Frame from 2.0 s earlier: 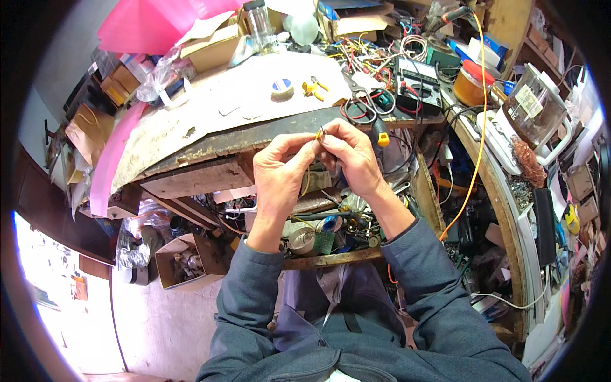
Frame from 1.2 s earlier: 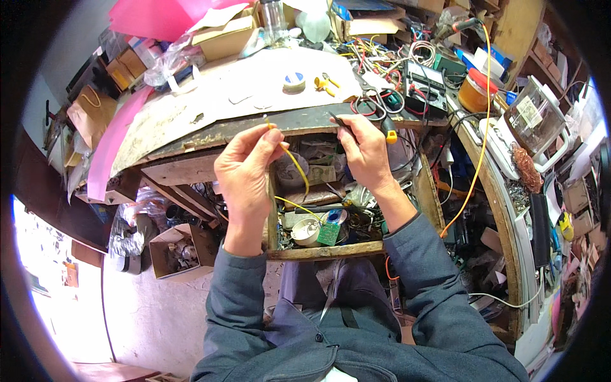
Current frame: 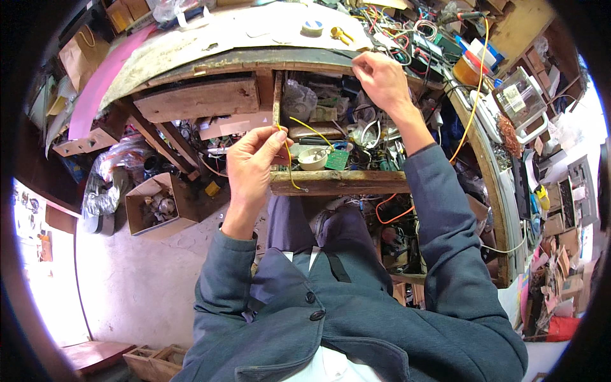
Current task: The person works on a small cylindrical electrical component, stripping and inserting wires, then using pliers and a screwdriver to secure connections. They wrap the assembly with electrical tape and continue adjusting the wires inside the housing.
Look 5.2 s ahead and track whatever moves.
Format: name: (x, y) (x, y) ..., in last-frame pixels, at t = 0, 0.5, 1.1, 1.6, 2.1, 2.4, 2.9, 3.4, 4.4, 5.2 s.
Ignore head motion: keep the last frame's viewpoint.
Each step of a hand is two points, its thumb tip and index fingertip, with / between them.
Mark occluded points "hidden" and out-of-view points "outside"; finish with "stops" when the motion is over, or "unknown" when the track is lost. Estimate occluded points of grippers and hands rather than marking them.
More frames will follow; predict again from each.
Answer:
short yellow wire with ring terminal: (289, 160) (278, 139) (296, 140) (310, 141) (302, 153) (305, 155) (311, 160) (313, 159) (313, 162) (311, 157)
cream cylindrical housing with attached green circuit board: (313, 158) (313, 158) (322, 155) (318, 148) (320, 145) (320, 145) (326, 138) (327, 135) (328, 139) (317, 134)
left hand: (283, 133)/(286, 132) (291, 141)/(282, 137) (327, 164)/(301, 145) (320, 164)/(310, 125) (323, 168)/(293, 102) (322, 168)/(290, 102) (332, 161)/(297, 97) (336, 158)/(307, 103) (337, 162)/(310, 110) (328, 156)/(305, 103)
right hand: (357, 68)/(358, 62) (362, 146)/(359, 141) (353, 157)/(352, 153) (348, 160)/(346, 149) (358, 156)/(352, 144) (351, 150)/(348, 138) (337, 142)/(331, 128) (338, 144)/(336, 124) (354, 53)/(353, 49) (323, 157)/(324, 151)

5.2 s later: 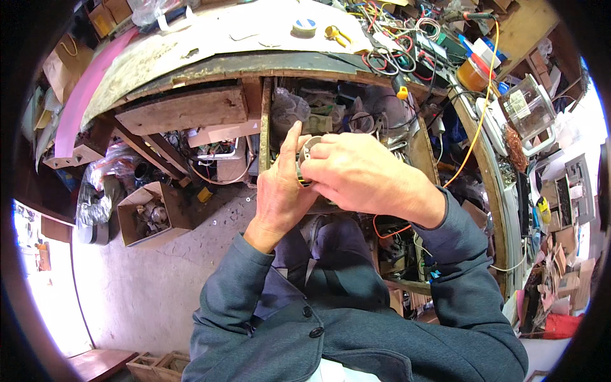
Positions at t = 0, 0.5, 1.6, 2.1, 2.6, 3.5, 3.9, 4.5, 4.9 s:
short yellow wire with ring terminal: (304, 181) (305, 185) (391, 110) (368, 133) (350, 142) (341, 125) (334, 116) (341, 116) (341, 115)
right hand: (317, 183)/(318, 177) (321, 184)/(310, 175) (356, 129)/(357, 117) (334, 146)/(335, 139) (328, 155)/(332, 148) (321, 151)/(324, 144) (313, 149)/(318, 141) (317, 149)/(316, 142) (317, 146)/(316, 142)

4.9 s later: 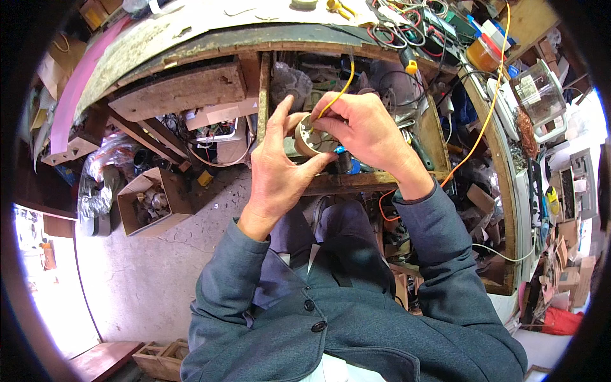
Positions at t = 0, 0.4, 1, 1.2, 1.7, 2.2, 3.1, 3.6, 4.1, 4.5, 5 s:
short yellow wire with ring terminal: (346, 88) (335, 89) (296, 91) (297, 91) (303, 91) (317, 87) (313, 79) (298, 87) (264, 115) (280, 116) (298, 114)
cream cylindrical housing with attached green circuit board: (316, 136) (313, 135) (315, 137) (315, 137) (315, 136) (317, 138) (313, 129) (304, 135) (297, 137) stops
left hand: (331, 155)/(288, 96) (331, 156)/(289, 96) (329, 158)/(294, 97) (328, 159)/(299, 100) (328, 159)/(297, 102) (332, 163)/(300, 103) (323, 147)/(296, 102) (305, 133)/(310, 123) (298, 133)/(302, 121) stops
right hand: (320, 121)/(318, 117) (315, 124)/(317, 116) (318, 135)/(315, 127) (319, 134)/(315, 127) (319, 134)/(318, 122) (316, 136)/(326, 122) (314, 126)/(326, 118) (312, 128)/(321, 123) stops

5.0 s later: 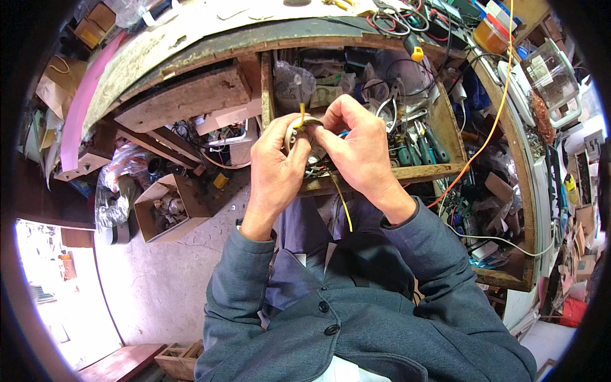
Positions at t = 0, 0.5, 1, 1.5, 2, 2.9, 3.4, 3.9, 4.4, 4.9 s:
short yellow wire with ring terminal: (303, 113) (266, 116) (297, 115) (270, 108) (265, 102) (281, 122) (278, 114) (286, 111) (298, 110) (321, 125)
metal needle-nose pliers: (387, 112) (387, 112) (387, 112) (387, 112) (387, 112) (403, 108) (406, 123) (361, 127) (336, 144) (331, 144)
right hand: (317, 130)/(329, 125) (317, 129)/(328, 125) (316, 128)/(328, 123) (314, 128)/(323, 125) (385, 92)/(387, 94) (403, 91)/(404, 88) (408, 110)/(423, 116) (385, 157)/(395, 152) (363, 171)/(366, 161) (352, 168)/(358, 164)

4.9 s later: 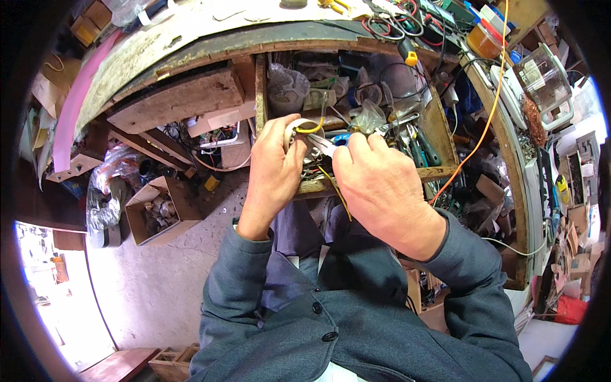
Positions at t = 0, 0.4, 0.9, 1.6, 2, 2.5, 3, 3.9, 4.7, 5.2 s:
short yellow wire with ring terminal: (315, 128) (305, 112) (295, 105) (305, 119) (308, 102) (321, 95) (350, 104) (344, 110) (334, 94) (327, 91)
metal needle-nose pliers: (327, 147) (329, 147) (334, 142) (327, 146) (326, 145) (325, 143) (336, 140) (331, 143) (327, 140) (337, 139)
right hand: (346, 171)/(352, 167) (349, 169)/(353, 165) (354, 160)/(357, 155) (342, 169)/(349, 167) (343, 171)/(349, 167) (340, 169)/(347, 164) (349, 159)/(353, 153) (348, 166)/(352, 162) (348, 160)/(350, 152) (360, 158)/(359, 150)

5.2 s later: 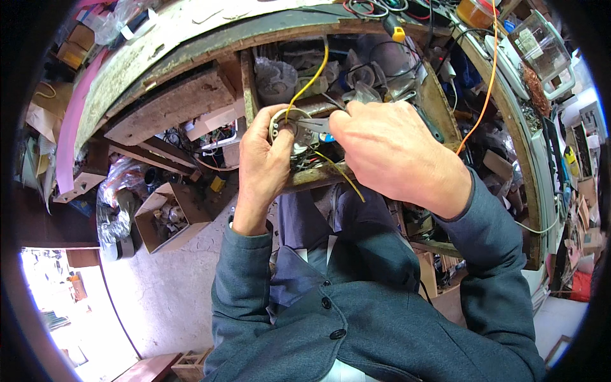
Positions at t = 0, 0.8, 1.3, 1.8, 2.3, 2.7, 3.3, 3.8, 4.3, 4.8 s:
short yellow wire with ring terminal: (314, 78) (295, 77) (307, 81) (330, 95) (327, 81) (326, 73) (312, 72) (319, 79) (316, 82) (308, 74)
cream cylindrical housing with attached green circuit board: (291, 130) (287, 130) (287, 132) (291, 134) (299, 132) (301, 128) (303, 127) (301, 131) (301, 132) (302, 126)
metal needle-nose pliers: (321, 125) (319, 131) (317, 135) (311, 134) (315, 129) (326, 123) (321, 121) (310, 125) (313, 126) (320, 118)
left hand: (288, 130)/(294, 110) (285, 127)/(295, 109) (284, 132)/(296, 111) (283, 135)/(293, 113) (293, 134)/(299, 114) (306, 139)/(298, 106) (318, 149)/(304, 113) (314, 152)/(302, 115) (313, 148)/(299, 114) (321, 146)/(303, 111)
right hand: (354, 143)/(353, 135) (348, 157)/(349, 146) (345, 156)/(346, 148) (341, 162)/(342, 153) (350, 149)/(351, 145) (357, 138)/(359, 131) (360, 131)/(358, 125) (355, 131)/(352, 124) (350, 136)/(354, 131) (357, 131)/(362, 125)

